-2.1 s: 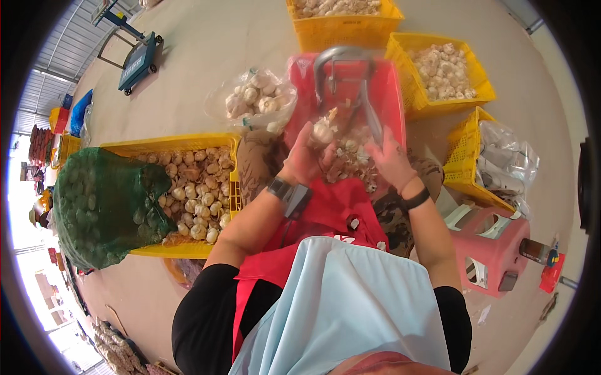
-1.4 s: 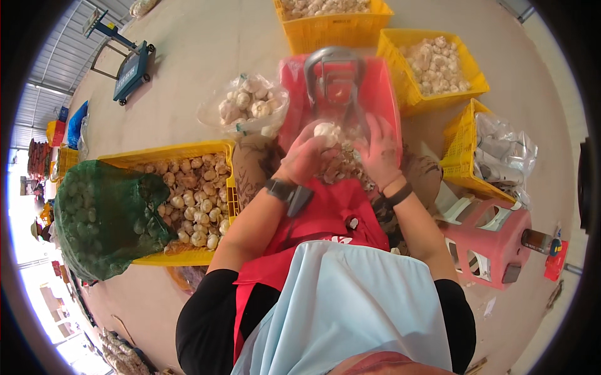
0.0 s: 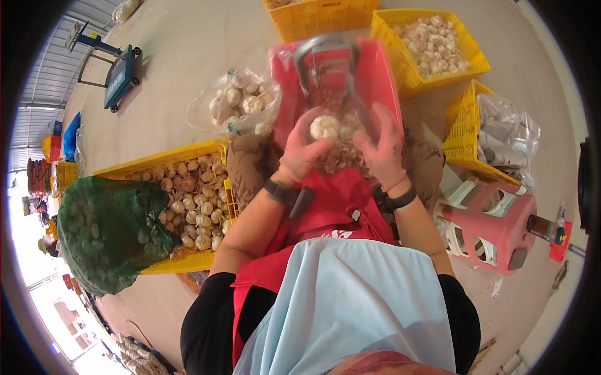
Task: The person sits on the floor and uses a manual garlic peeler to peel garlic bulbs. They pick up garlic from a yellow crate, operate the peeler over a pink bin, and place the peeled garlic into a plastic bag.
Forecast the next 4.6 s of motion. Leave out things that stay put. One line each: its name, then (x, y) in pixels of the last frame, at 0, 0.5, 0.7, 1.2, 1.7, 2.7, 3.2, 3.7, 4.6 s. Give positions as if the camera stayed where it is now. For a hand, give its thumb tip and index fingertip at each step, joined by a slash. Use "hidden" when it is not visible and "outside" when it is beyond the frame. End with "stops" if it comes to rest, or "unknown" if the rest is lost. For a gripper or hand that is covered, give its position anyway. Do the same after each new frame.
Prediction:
white garlic bulb: (325, 128) (336, 119) (335, 118) (334, 115) (334, 118) (328, 172) (332, 158) (329, 160) hidden
left hand: (334, 141)/(324, 109) (342, 131)/(348, 106) (338, 125)/(345, 102) (330, 115)/(348, 102) (329, 118)/(347, 103) (327, 165)/(328, 150) (328, 149)/(329, 155) (327, 162)/(328, 156) (206, 107)/(202, 109)
right hand: (357, 134)/(372, 110) (364, 143)/(371, 117) (366, 150)/(373, 124) (368, 153)/(375, 127) (357, 142)/(364, 122) (328, 139)/(321, 135) (339, 150)/(331, 145) (340, 150)/(338, 150) (274, 96)/(285, 90)

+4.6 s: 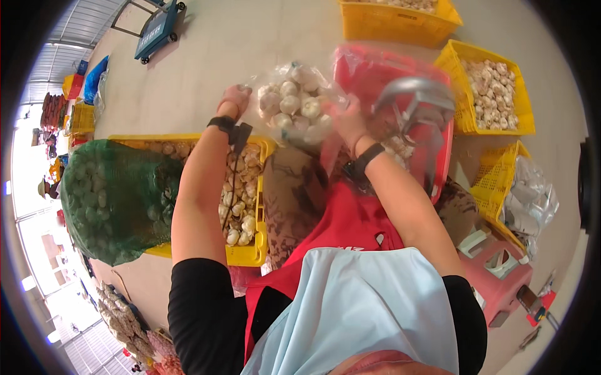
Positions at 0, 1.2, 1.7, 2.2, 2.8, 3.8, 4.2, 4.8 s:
clear plastic bag of garlic: (293, 105) (292, 86) (296, 92) stops
white garlic bulb: hidden hidden hidden hidden hidden (201, 182) (262, 176) (382, 168)
left hand: (250, 90)/(244, 90) (240, 62)/(231, 49) (221, 134)/(216, 120) (249, 178)/(239, 159) (158, 179)/(144, 177) (206, 191)/(202, 175) (239, 163)/(273, 177) (390, 188)/(387, 150)
right hand: (332, 102)/(343, 97) (340, 87)/(356, 67) (341, 174)/(338, 156) (382, 207)/(385, 194) (378, 203)/(379, 190) (361, 281)/(350, 278) (346, 218)/(343, 193) (400, 190)/(430, 164)

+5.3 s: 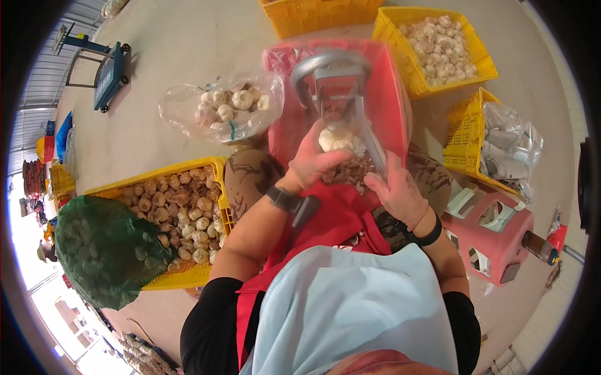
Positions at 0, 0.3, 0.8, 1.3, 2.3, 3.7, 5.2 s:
white garlic bulb: (336, 140) (333, 137) (330, 141) (325, 162) (327, 151) (319, 158) hidden
left hand: (348, 153)/(343, 118) (343, 146)/(345, 121) (335, 143)/(340, 125) (334, 167)/(328, 144) (328, 168)/(334, 139) (319, 159)/(326, 157) (189, 211)/(189, 200)
right hand: (369, 177)/(380, 154) (375, 185)/(383, 150) (359, 155)/(371, 133) (327, 163)/(328, 145) (348, 155)/(345, 149) (320, 173)/(321, 139) (339, 181)/(334, 167)

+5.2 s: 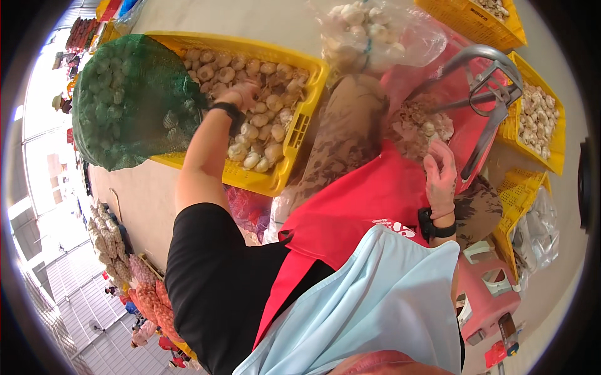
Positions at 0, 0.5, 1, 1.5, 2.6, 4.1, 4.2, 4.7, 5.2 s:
white garlic bulb: hidden (276, 95) (426, 122) (448, 120) (456, 123) (456, 125) (457, 126) (443, 143) (432, 140)
left hand: (254, 102)/(259, 92) (269, 106)/(278, 75) (419, 148)/(430, 97) (449, 142)/(453, 108) (462, 136)/(467, 124) (454, 124)/(470, 122) (453, 127)/(469, 122) (441, 144)/(449, 128) (436, 136)/(437, 144)
right hand: (428, 160)/(433, 144) (410, 158)/(415, 142) (418, 143)/(434, 109) (447, 150)/(475, 127) (465, 165)/(481, 148) (456, 161)/(462, 147) (456, 158)/(463, 144) (433, 150)/(462, 130) (454, 134)/(450, 124)

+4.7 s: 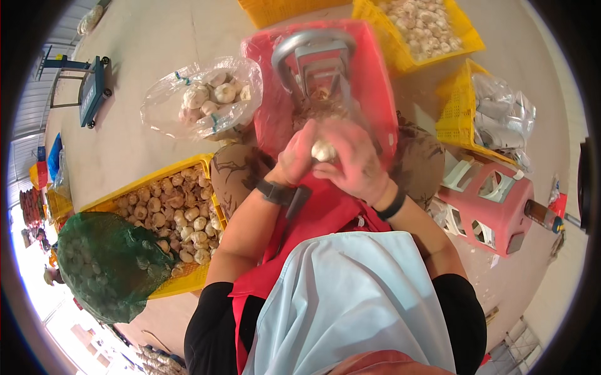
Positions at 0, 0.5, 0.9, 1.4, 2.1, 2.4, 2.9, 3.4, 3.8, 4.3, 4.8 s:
white garlic bulb: (324, 150) (317, 153) (318, 164) (323, 157) (335, 141) (337, 148) (308, 159) (249, 126) hidden hidden hidden
left hand: (325, 149)/(326, 125) (317, 146)/(329, 147) (318, 160)/(318, 156) (314, 152)/(328, 144) (316, 172)/(312, 153) (296, 151)/(298, 134) (286, 142)/(323, 143) (228, 115)/(252, 111) (164, 126)/(164, 118) (226, 225)/(219, 208) (216, 217)/(210, 184)
right hand: (318, 166)/(323, 131) (328, 133)/(320, 127) (317, 154)/(319, 129) (336, 155)/(332, 149) (346, 133)/(325, 132) (353, 131)/(328, 142) (330, 159)/(329, 138) (342, 144)/(339, 141) (342, 144)/(338, 141) (338, 148)/(333, 145) (313, 175)/(313, 157)

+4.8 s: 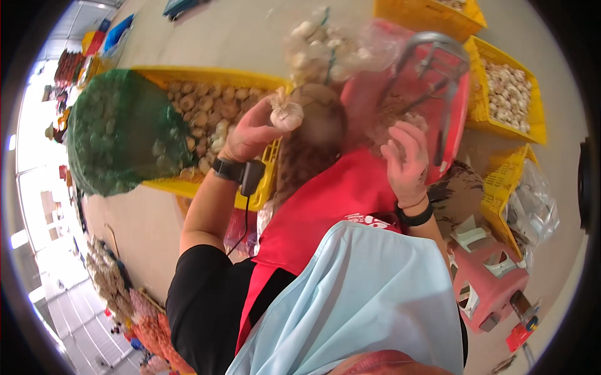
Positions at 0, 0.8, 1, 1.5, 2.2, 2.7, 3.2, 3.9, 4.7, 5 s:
metal lever garlic peeler: (436, 79) (426, 74) (427, 74) (427, 74) (427, 74) (431, 75) (431, 76) (420, 76) stops
white garlic bulb: (286, 114) (406, 102) (396, 117) (387, 121) (397, 109) (416, 108) (416, 104) (395, 116) (383, 129) hidden
left hand: (283, 129)/(293, 101) (410, 115)/(415, 95) (400, 131)/(404, 106) (391, 129)/(397, 113) (399, 127)/(405, 97) (422, 117)/(427, 95) (420, 113)/(426, 107) (401, 120)/(404, 101) (379, 147)/(385, 126) (383, 147)/(395, 130)
right hand: (386, 143)/(397, 126) (424, 135)/(438, 121) (422, 133)/(432, 115) (407, 134)/(420, 118) (436, 135)/(457, 120) (428, 145)/(444, 125) (429, 150)/(440, 134) (402, 142)/(427, 117) (395, 124)/(392, 118) (395, 127)/(391, 129)

